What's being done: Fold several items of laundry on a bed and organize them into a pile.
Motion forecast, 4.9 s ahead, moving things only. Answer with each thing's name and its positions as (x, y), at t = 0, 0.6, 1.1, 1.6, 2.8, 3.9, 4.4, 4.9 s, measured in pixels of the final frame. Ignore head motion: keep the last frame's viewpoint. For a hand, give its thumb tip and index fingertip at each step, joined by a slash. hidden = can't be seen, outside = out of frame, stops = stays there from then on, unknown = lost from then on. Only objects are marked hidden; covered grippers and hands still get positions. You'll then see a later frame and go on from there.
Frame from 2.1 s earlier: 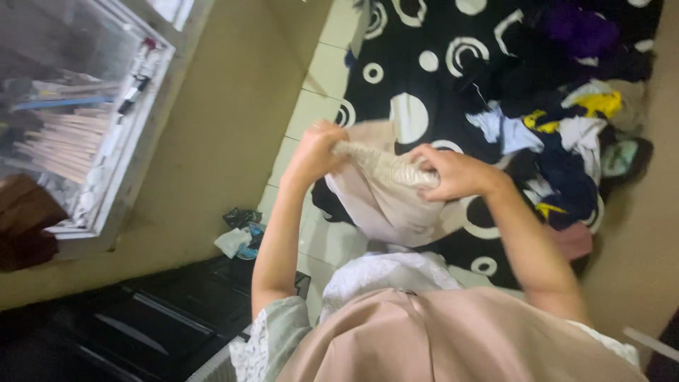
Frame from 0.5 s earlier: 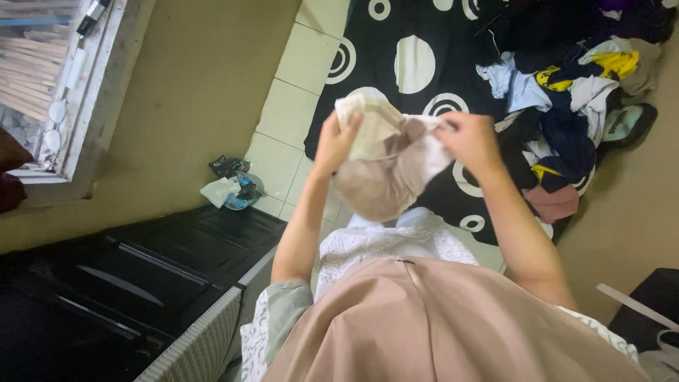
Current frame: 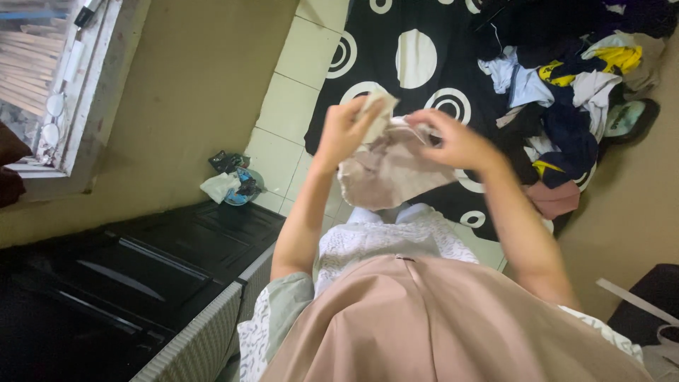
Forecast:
cream elastic-waist trousers: (390, 159) (385, 181) (376, 158) (374, 164) (369, 125) (400, 121) (400, 124) (394, 106)
left hand: (378, 106)/(380, 105) (384, 140)/(397, 130) (380, 131)/(382, 120) (382, 127)/(376, 116) (348, 61)/(344, 55) (415, 138)/(427, 72) (382, 94)/(378, 79) (343, 87)/(354, 76)
right hand: (416, 149)/(409, 127) (388, 139)/(384, 126) (397, 131)/(398, 127) (395, 131)/(392, 124) (425, 107)/(426, 105) (412, 134)/(421, 86) (419, 131)/(417, 98) (459, 131)/(461, 111)

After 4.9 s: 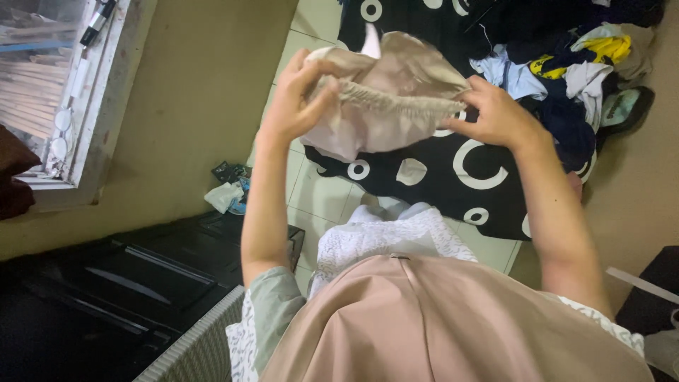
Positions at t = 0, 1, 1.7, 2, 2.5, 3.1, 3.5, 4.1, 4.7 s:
cream elastic-waist trousers: (382, 101) (377, 169) (403, 113) (415, 90) (462, 60) (395, 127) (391, 103) (393, 95) (386, 106)
left hand: (330, 84)/(340, 72) (345, 149)/(357, 137) (402, 72)/(402, 51) (397, 100)/(400, 78) (386, 101)/(382, 77) (356, 124)/(375, 87) (348, 128)/(357, 74) (344, 123)/(348, 80) (338, 125)/(347, 81)
right hand: (448, 122)/(449, 103) (456, 125)/(447, 132) (430, 74)/(420, 42) (461, 49)/(451, 27) (570, 13)/outside (499, 13)/outside (489, 83)/(436, 81) (487, 78)/(481, 74) (444, 95)/(429, 102)

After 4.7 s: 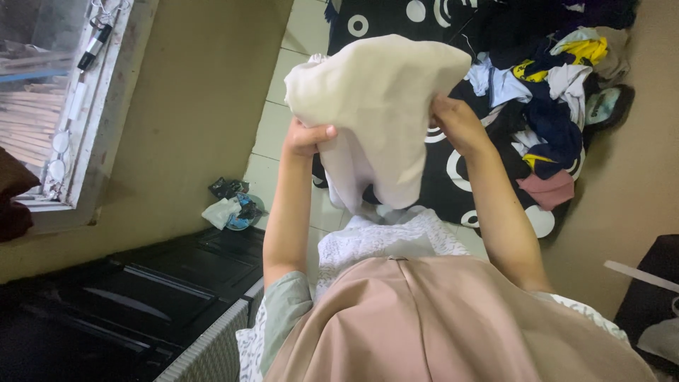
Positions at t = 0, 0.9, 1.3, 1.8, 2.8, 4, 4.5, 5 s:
cream elastic-waist trousers: (377, 111) (366, 106) (372, 118) (393, 96) outside (393, 151) (391, 137) (394, 142)
left hand: (331, 131)/(338, 89) (315, 123)/(315, 83) (294, 69)/(299, 75) (321, 76)/(323, 62) outside (385, 163)/(371, 161) (364, 108)/(354, 105) (373, 104)/(369, 109)
right hand: (432, 99)/(418, 106) (418, 136)/(404, 99) (447, 96)/(443, 82) (482, 54)/(470, 58) outside (410, 165)/(414, 159) (405, 106)/(409, 104) (412, 112)/(416, 111)

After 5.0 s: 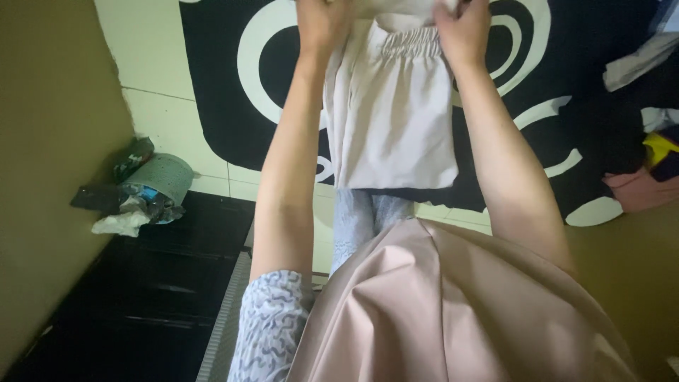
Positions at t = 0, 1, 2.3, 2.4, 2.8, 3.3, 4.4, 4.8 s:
cream elastic-waist trousers: (393, 95) (402, 89) (403, 99) (402, 105) (404, 108) (393, 131) (381, 93) (390, 89)
left hand: outside (370, 97)/(372, 57) (352, 156)/(365, 133) (353, 162)/(364, 139) (352, 158)/(363, 137) (357, 215)/(362, 206) (350, 68)/(298, 51) (340, 63)/(333, 62)
right hand: (444, 3)/outside (443, 105)/(453, 57) (439, 150)/(422, 129) (445, 164)/(423, 138) (431, 165)/(422, 134) (456, 202)/(447, 196) (407, 77)/(427, 35) (436, 99)/(482, 112)

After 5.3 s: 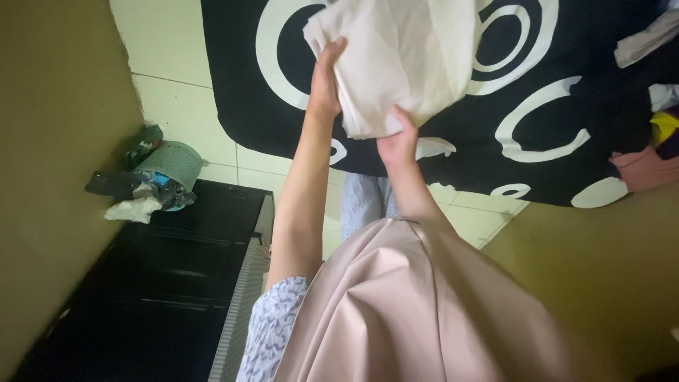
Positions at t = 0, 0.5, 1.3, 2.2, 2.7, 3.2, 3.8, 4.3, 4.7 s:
cream elastic-waist trousers: (395, 62) (365, 9) outside stops
white and navy sports jersey: hidden hidden outside (648, 78) (598, 154) (593, 205) (557, 379) (661, 303) outside
right hand: (393, 107)/(389, 92) outside (595, 67)/(673, 45) (593, 159)/(592, 139) (638, 145)/(640, 112) (524, 255)/(560, 234) (571, 344)/(602, 330) (486, 197)/(509, 177) outside

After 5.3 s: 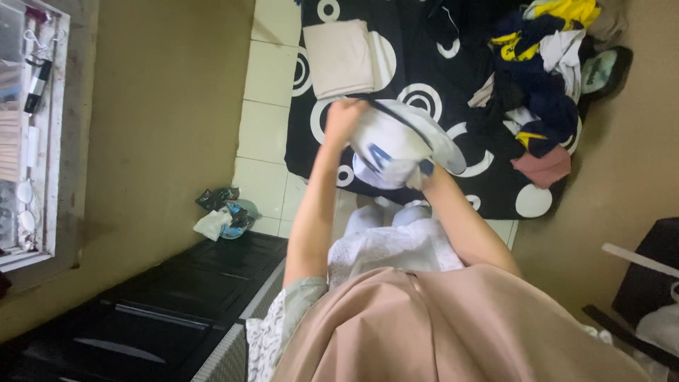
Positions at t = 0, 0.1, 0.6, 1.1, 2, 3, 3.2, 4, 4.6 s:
white and navy sports jersey: (401, 143) (400, 151) (362, 113) (397, 113) (418, 130) (379, 126) (408, 137) (410, 118) (403, 133)
left hand: (366, 110)/(366, 114) (336, 103)/(339, 112) (383, 124)/(391, 107) (342, 99)/(345, 78) (407, 143)/(418, 111) (376, 124)/(382, 107) (335, 106)/(337, 83) (356, 97)/(370, 69) (477, 159)/(465, 155)
right hand: (464, 126)/(458, 110) (475, 129)/(468, 112) (426, 133)/(468, 75) (461, 106)/(455, 86) (377, 122)/(373, 103) (420, 123)/(419, 119) (482, 114)/(482, 107) (480, 118)/(476, 114) (440, 106)/(420, 101)

